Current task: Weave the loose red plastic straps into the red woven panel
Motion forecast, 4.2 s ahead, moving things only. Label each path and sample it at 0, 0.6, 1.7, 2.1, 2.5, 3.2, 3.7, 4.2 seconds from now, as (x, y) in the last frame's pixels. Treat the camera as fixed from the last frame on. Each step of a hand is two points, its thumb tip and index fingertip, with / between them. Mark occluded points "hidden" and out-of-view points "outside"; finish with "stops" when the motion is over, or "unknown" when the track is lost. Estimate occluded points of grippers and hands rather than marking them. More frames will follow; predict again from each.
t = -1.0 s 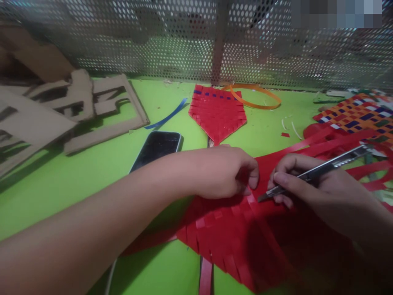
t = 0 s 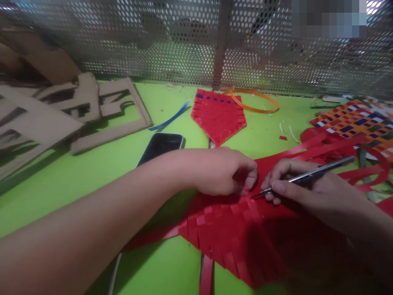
metal utility knife: (305, 177) (295, 169) (283, 193) (291, 189) (273, 196) stops
right hand: (267, 185)/(272, 190) (265, 173)/(294, 136) (278, 197)/(266, 196) (282, 196)/(257, 192) (281, 196)/(257, 197) (282, 196)/(257, 197) (277, 196)/(253, 196) (278, 196)/(255, 197)

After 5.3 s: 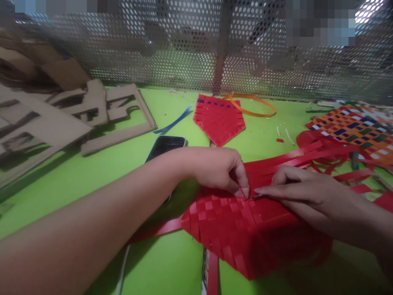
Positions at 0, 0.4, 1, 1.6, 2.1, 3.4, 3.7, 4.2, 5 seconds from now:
metal utility knife: (267, 197) (267, 196) (268, 197) (268, 198) (268, 200) (289, 190) (287, 187) (267, 175) (267, 175)
long red plastic strap: (262, 232) (262, 232) (262, 232) (262, 233) (262, 234) (263, 233) (263, 232) (260, 231) (254, 223)
right hand: (274, 195)/(253, 196) (279, 194)/(256, 197) (278, 195)/(255, 197) (273, 197)/(256, 202) (270, 196)/(263, 208) (283, 192)/(269, 188) (283, 189)/(281, 191) (256, 206)/(259, 212) (256, 207)/(253, 220)

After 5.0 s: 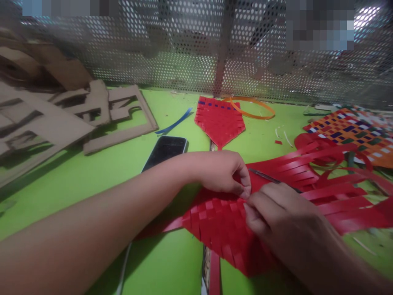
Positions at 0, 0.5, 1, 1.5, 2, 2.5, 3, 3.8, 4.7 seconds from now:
metal utility knife: (273, 180) (272, 177) (278, 182) (279, 196) (278, 197) (275, 201) (270, 204) (271, 201) (268, 203)
long red plastic strap: (253, 223) (262, 231) stops
right hand: (255, 207)/(252, 220) (269, 179)/(262, 174) (273, 181)/(270, 184) (271, 197)/(261, 200) (271, 198)/(260, 199) (269, 198)/(255, 200) (267, 197)/(254, 205) stops

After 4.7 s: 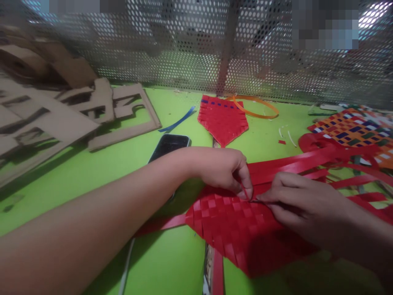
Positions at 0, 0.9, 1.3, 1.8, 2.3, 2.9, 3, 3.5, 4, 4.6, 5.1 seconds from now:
metal utility knife: (271, 203) (272, 204) (271, 203) (290, 196) (275, 212) (269, 212) (272, 211) (272, 208) (269, 211) (264, 215) (278, 207)
long red plastic strap: (264, 231) (265, 232) (265, 231) (265, 231) (253, 206) (253, 205) (254, 204) (251, 200) (252, 198) (251, 197) (268, 227)
left hand: (241, 195)/(251, 202) (241, 196)/(250, 201) (241, 195)/(250, 200) (241, 196)/(250, 199) (241, 195)/(249, 198) (243, 197)/(248, 198) (243, 197)/(248, 198) (243, 195)/(248, 196) stops
right hand: (273, 197)/(259, 206) (274, 200)/(259, 207) (272, 198)/(258, 205) (283, 194)/(270, 196) (259, 209)/(254, 211) (264, 207)/(260, 215) (264, 206)/(260, 211) (259, 201)/(256, 206) (258, 201)/(260, 209) (258, 203)/(255, 206) (270, 205)/(254, 189)

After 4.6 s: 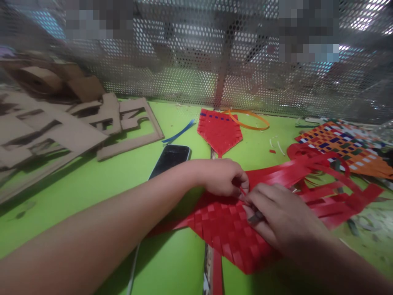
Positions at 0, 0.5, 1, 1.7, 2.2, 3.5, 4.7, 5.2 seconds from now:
metal utility knife: (258, 217) (269, 209) (258, 196) (265, 199) (267, 205) (267, 201) hidden hidden
long red plastic strap: (246, 202) (261, 228) (263, 230) (266, 230) (272, 232) (288, 248) hidden hidden
right hand: (252, 206)/(249, 210) (262, 208)/(248, 194) (266, 198)/(249, 199) (262, 201)/(255, 206) (262, 206)/(256, 210) (262, 201)/(261, 207) unknown

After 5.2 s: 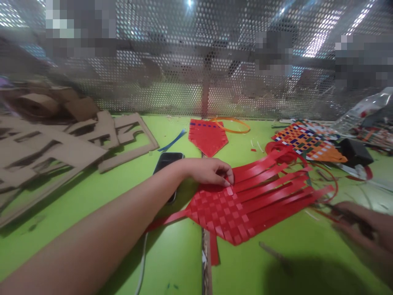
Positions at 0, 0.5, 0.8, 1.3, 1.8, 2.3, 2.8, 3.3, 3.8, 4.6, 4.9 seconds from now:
left hand: (229, 187)/(231, 187) (229, 189)/(230, 186) (228, 189)/(230, 186) (229, 183)/(228, 180) (230, 173)/(232, 172) (232, 176)/(227, 178) (229, 162)/(225, 166) (226, 163)/(224, 165) (225, 162)/(224, 164) (225, 165)/(226, 166) (226, 167)/(227, 167)

